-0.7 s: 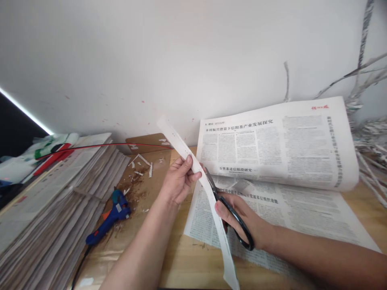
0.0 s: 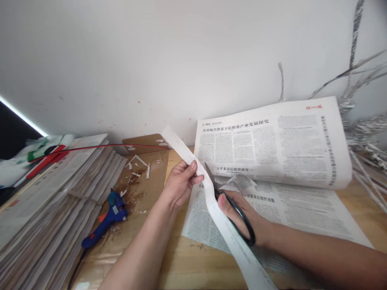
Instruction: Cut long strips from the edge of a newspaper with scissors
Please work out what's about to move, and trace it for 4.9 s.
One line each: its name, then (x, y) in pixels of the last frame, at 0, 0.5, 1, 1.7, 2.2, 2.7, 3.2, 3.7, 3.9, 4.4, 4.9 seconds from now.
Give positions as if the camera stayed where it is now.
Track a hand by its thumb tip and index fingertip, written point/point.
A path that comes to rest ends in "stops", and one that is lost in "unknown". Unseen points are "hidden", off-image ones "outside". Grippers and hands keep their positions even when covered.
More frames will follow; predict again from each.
long white paper strip: (213, 205) (210, 209) (215, 211) (211, 215) (215, 220) (210, 222) (210, 226) (205, 226) (200, 227) (199, 237) (192, 237)
left hand: (200, 163)/(198, 163) (196, 159)/(198, 163) (204, 167)/(204, 167) (197, 161)/(198, 162) (205, 168)/(207, 168) (188, 155)/(195, 156) (203, 166)/(203, 167) (192, 157)/(198, 159) (191, 156)/(194, 161) (205, 165)/(205, 169) (193, 157)/(196, 160)
right hand: (216, 197)/(226, 216) (209, 204)/(225, 214) (218, 193)/(228, 213) (207, 204)/(221, 215) (218, 194)/(226, 216) (205, 207)/(222, 216) (216, 195)/(221, 219) (205, 205)/(220, 215) (204, 206)/(221, 216) (217, 192)/(221, 213) (206, 202)/(222, 214)

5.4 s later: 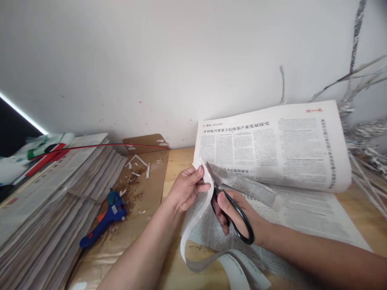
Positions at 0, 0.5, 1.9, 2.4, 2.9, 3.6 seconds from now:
black-handled scissors: (223, 197) (221, 197) (229, 193) (224, 188) (224, 189) (220, 191)
long white paper strip: (184, 246) (183, 248) (171, 257) (152, 243) (139, 235) (148, 219)
left hand: (207, 169)/(208, 171) (203, 165)/(205, 169) (132, 160)/(134, 167) unknown
right hand: (218, 193)/(222, 216) (211, 197)/(221, 214) (221, 199)/(226, 204) (214, 192)/(220, 199) (212, 194)/(221, 201) (209, 193)/(221, 202)

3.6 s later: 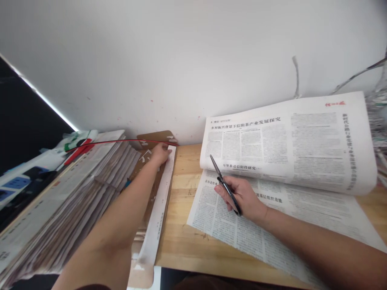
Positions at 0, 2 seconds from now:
black-handled scissors: (225, 185) (358, 193)
long white paper strip: (159, 208) (153, 214)
printed newspaper sheet: (284, 183) (265, 183)
left hand: (172, 149)/(169, 147) (235, 269)/(221, 219)
right hand: (214, 187)/(226, 196) (348, 183)/(344, 185)

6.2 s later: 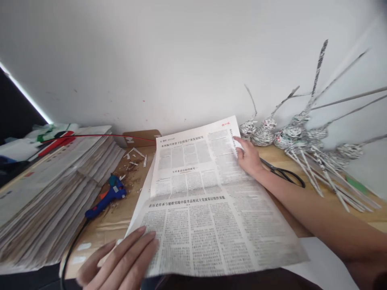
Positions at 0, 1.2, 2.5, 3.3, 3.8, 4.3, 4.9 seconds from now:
printed newspaper sheet: (203, 192) (202, 193) (202, 173) (199, 172) (199, 172) (199, 171) (198, 167)
left hand: (139, 265)/(158, 241) (145, 262)/(170, 239) (152, 232)/(168, 214) (181, 232)/(193, 218) (189, 237)/(196, 221) (189, 237)/(200, 225) (184, 223)/(183, 223)
right hand: (239, 147)/(234, 137) (243, 170)/(244, 174) (230, 146)/(231, 139) (229, 211)/(237, 213) (219, 246)/(209, 226) (217, 244)/(210, 225) (228, 218)/(229, 224)

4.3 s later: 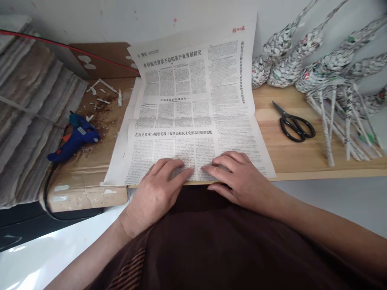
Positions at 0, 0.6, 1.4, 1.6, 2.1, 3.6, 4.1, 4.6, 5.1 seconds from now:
printed newspaper sheet: (195, 111) (194, 105) (195, 101) (195, 102) (198, 100) stops
left hand: (180, 180)/(193, 170) (174, 169)/(174, 168) (152, 162)/(147, 160) (151, 162)/(146, 160) (149, 160)/(142, 155) (145, 161)/(127, 149) (144, 160)/(130, 155) stops
right hand: (210, 187)/(204, 171) (225, 165)/(224, 169) (223, 158)/(232, 161) (223, 157)/(234, 161) (229, 156)/(241, 158) (227, 156)/(245, 160) (227, 155)/(244, 159) stops

